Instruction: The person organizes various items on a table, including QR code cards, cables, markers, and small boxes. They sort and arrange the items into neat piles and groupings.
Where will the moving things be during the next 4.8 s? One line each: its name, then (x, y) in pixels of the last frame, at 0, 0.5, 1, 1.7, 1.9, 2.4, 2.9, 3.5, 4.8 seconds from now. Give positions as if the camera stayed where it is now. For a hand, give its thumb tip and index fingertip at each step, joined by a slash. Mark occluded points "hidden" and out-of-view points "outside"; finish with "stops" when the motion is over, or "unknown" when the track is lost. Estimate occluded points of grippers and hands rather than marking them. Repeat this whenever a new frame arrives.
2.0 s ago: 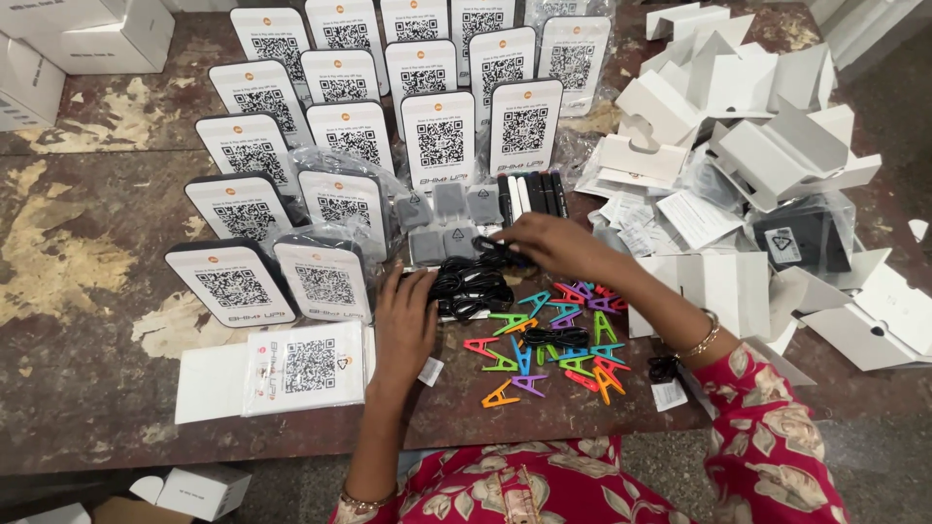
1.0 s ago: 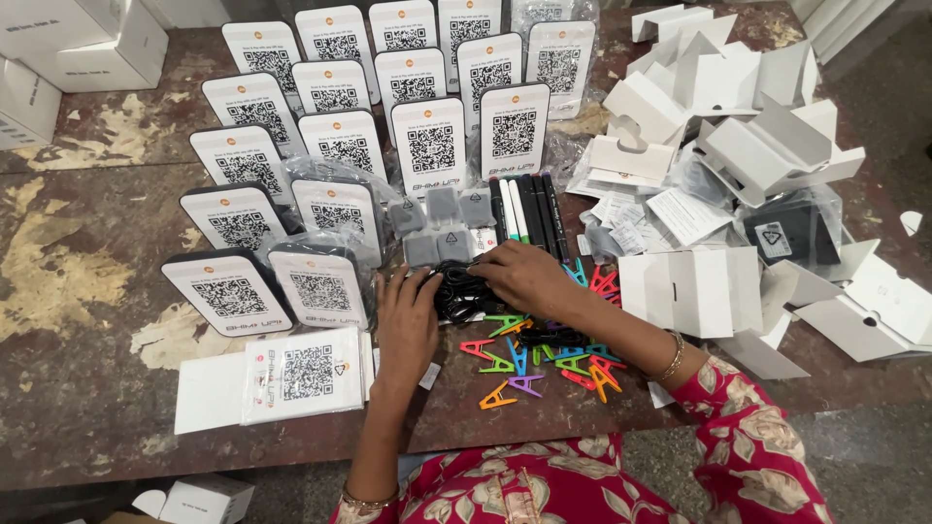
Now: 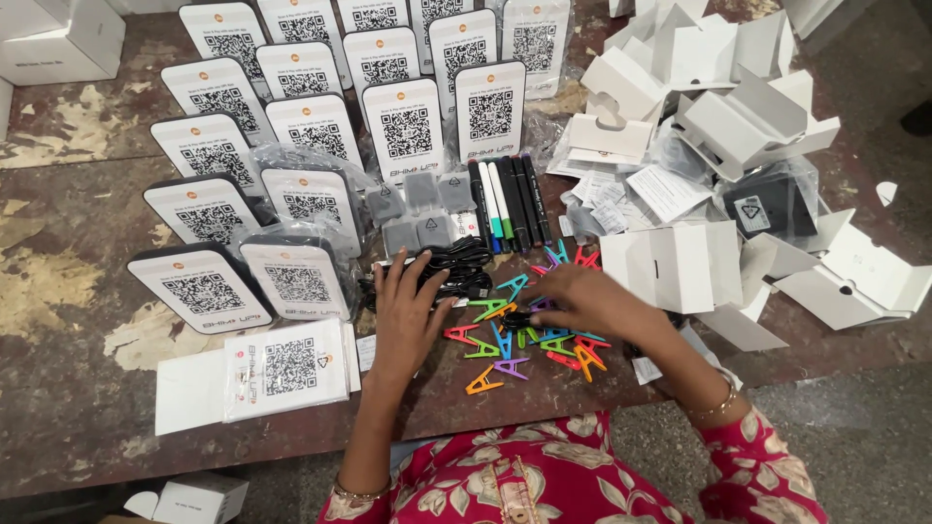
coiled black cable: (527, 317) (470, 290) (466, 280) (469, 280) (466, 279) (462, 276) (462, 276) (462, 276) hidden
grey adapter in plastic wrap: (582, 221) (582, 221) (582, 221) (582, 221) (582, 221) (582, 221) (582, 221) (579, 220) (518, 224)
left hand: (452, 299)/(443, 272) (436, 291)/(429, 264) (451, 302)/(441, 278) (463, 314)/(448, 279) (463, 314)/(450, 281) (480, 320)/(473, 308) (511, 354)/(504, 338) (508, 352)/(500, 337) (512, 268)/(494, 226)
right hand: (540, 318)/(524, 292) (493, 299)/(485, 275) (496, 288)/(493, 267) (504, 278)/(495, 263) (531, 263)/(522, 248) (553, 302)/(536, 297) (593, 280)/(581, 262) (578, 243)/(581, 209) (509, 252)/(533, 211)

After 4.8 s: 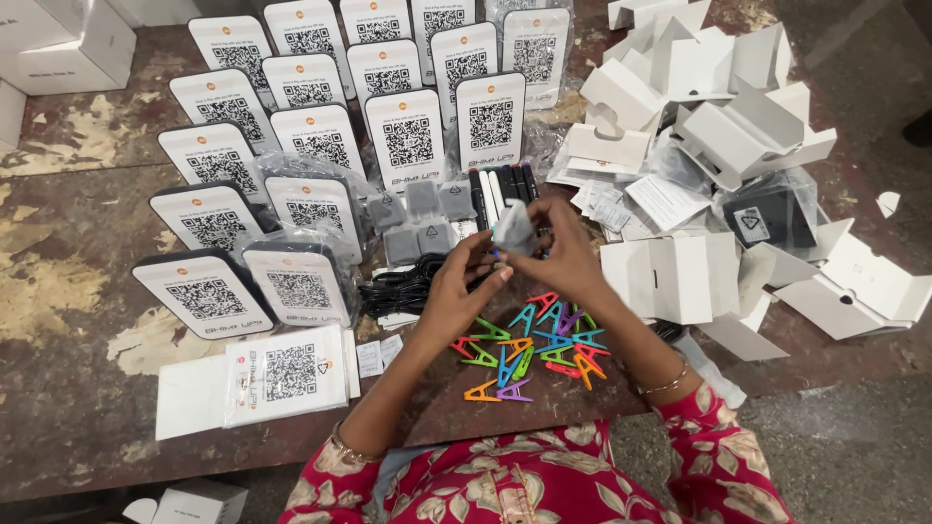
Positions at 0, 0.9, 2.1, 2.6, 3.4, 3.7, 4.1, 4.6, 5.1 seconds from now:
grey adapter in plastic wrap: (513, 230) (478, 248) (457, 200) (459, 200) stops
white printed leaflet: (666, 202) (666, 202) (666, 202) (666, 202) (666, 202) (654, 202) (635, 200) (621, 213) (621, 213)
left hand: (507, 273)/(490, 232) (489, 271)/(465, 243) (455, 231)/(452, 214) (459, 241)/(447, 214) (464, 237)/(459, 209) (490, 258)/(485, 232) (563, 339)/(565, 302) (556, 333)/(556, 307) (551, 337)/(550, 311)
right hand: (504, 257)/(528, 217) (510, 230)/(487, 233) (468, 212)/(478, 207) (481, 211)/(476, 201) (512, 228)/(496, 206) (611, 200)/(612, 175) (639, 214)/(640, 203) (695, 204)/(698, 188) (773, 210)/(803, 188)

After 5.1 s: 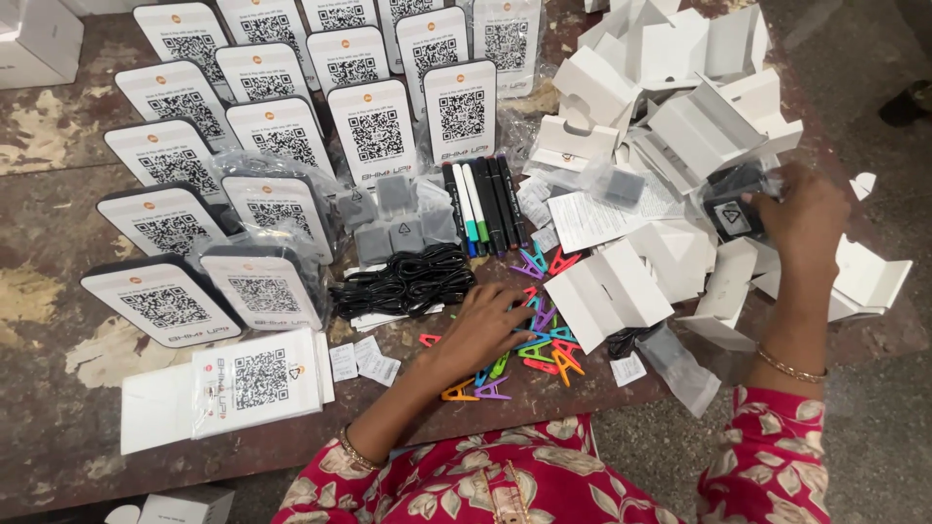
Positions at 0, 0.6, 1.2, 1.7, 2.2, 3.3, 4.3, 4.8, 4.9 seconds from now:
QR code stand in plastic bag: (743, 201) (709, 215) (682, 219) (677, 219) (667, 247) (583, 275) (455, 186) (438, 189) (440, 189)
folded white cardboard insert: (703, 131) (703, 131) (703, 131) (703, 131) (703, 131) (703, 131) (703, 131) (617, 190) (649, 222)
left hand: (531, 340)/(530, 313) (546, 327)/(547, 290) (603, 238)/(584, 213) (662, 221)/(644, 212) (617, 250)/(610, 222) (571, 292)/(557, 222) (439, 165)/(390, 144) (424, 170)/(376, 157) (426, 170)/(380, 156)
right hand: (750, 203)/(780, 181) (771, 199)/(761, 195) (681, 233)/(694, 220) (687, 236)/(679, 224) (698, 238)/(757, 209) (609, 188)/(616, 175) (546, 193)/(542, 117) (583, 180)/(597, 170) (599, 192)/(607, 178)

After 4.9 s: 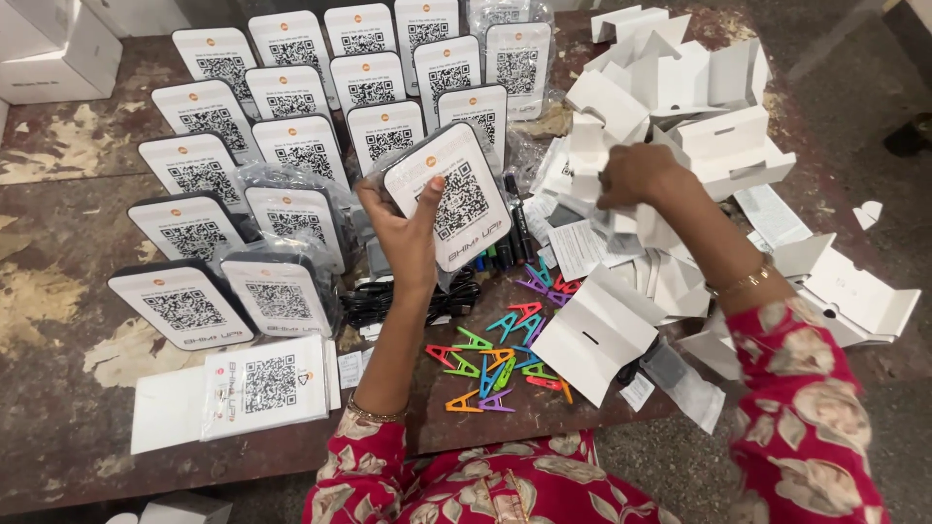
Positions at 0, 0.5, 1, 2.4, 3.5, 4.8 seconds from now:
QR code stand in plastic bag: (450, 199) (457, 197) (475, 207) (498, 159) (558, 87) (555, 107)
folded white cardboard insert: (648, 233) (685, 272) stops
folded white cardboard insert: (585, 157) (619, 179) (664, 227) stops
left hand: (437, 182)/(394, 168) (442, 181)/(401, 169) (468, 190)/(424, 173) (491, 136)/(443, 121) (566, 61)/(519, 42) (585, 154)/(557, 98)
right hand: (604, 208)/(612, 195) (626, 179)/(638, 178) (615, 124)/(589, 103) (618, 213)/(612, 197) (618, 86)/(623, 11) (599, 106)/(600, 61)

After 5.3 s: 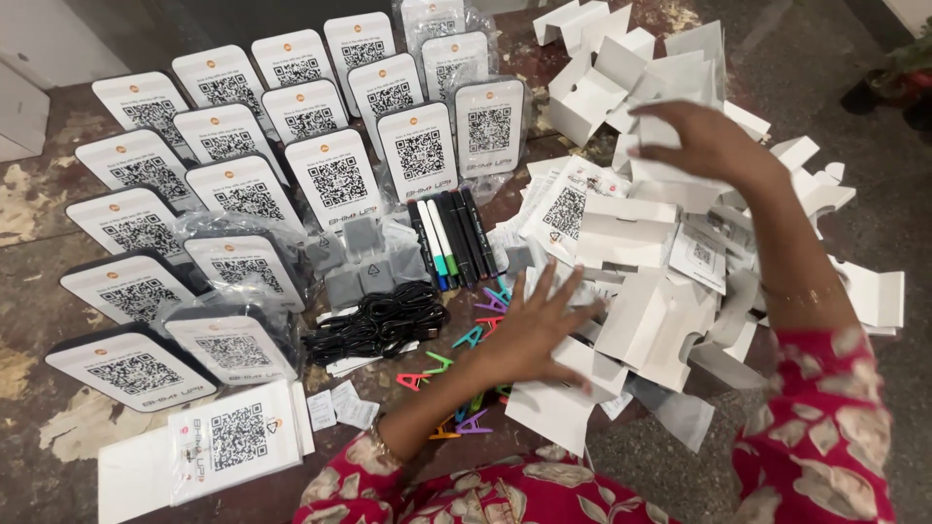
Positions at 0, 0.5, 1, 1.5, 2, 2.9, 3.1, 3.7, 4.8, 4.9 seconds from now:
coiled black cable: hidden hidden (610, 388) (610, 388) (610, 388) (605, 389) (602, 379) (661, 301) (364, 336) (363, 337)
white cardboard insert with slot: (565, 390) (551, 385) (437, 247) (427, 266) (432, 280) (537, 364) (537, 361) (510, 386) (522, 429) (522, 429)
folded white cardboard insert: hidden hidden (739, 337) (738, 345) (685, 297) (534, 195) stops
left hand: (583, 390)/(604, 302) (536, 379)/(545, 330) (427, 268)/(463, 276) (404, 288)/(452, 293) (411, 303)/(455, 313) (495, 384)/(484, 350) (483, 377)/(476, 347) (459, 410)/(441, 368) (376, 379)/(335, 350) (374, 379)/(335, 350)
right hand: (633, 155)/(635, 112) (668, 328)/(692, 281) (672, 340)/(697, 299) (740, 364)/(750, 346) (647, 329)/(651, 317) (627, 396)/(625, 365) (625, 382)/(631, 355) (694, 309)/(699, 286) (371, 324)/(370, 314) (381, 321)/(372, 314)

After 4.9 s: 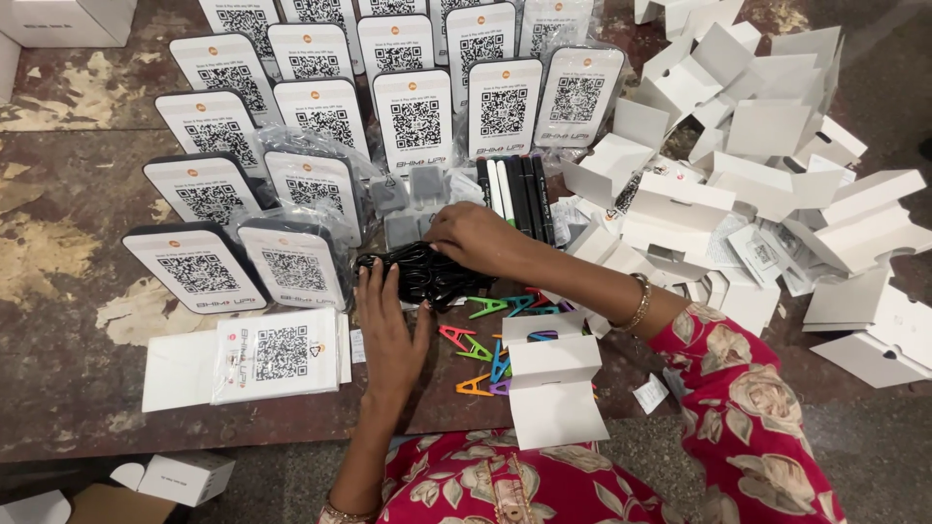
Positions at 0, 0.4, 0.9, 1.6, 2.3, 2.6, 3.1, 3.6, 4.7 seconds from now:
coiled black cable: (422, 258) (435, 256) (464, 238) stops
white cardboard insert with slot: (553, 380) (553, 380) (553, 380) (591, 376) (614, 359) (548, 222) (568, 272) (561, 266) (551, 243)
folded white cardboard insert: (603, 253) (603, 253) (608, 264) (623, 261) (654, 208) (734, 145) (645, 218) (578, 242) (561, 217)
left hand: (423, 301)/(393, 265) (432, 303)/(409, 265) (503, 396)/(543, 373) (542, 390)/(569, 343) (576, 323)/(593, 300) (520, 241)/(522, 221) (541, 260)/(560, 254) (544, 256)/(547, 247) (528, 235)/(526, 206)
right hand: (437, 249)/(429, 241) (483, 261)/(457, 242) (652, 258)/(631, 211) (662, 245)/(658, 215) (685, 241)/(683, 225) (773, 196)/(772, 171) (681, 273)/(675, 250) (632, 302)/(616, 279) (643, 179)/(634, 164)

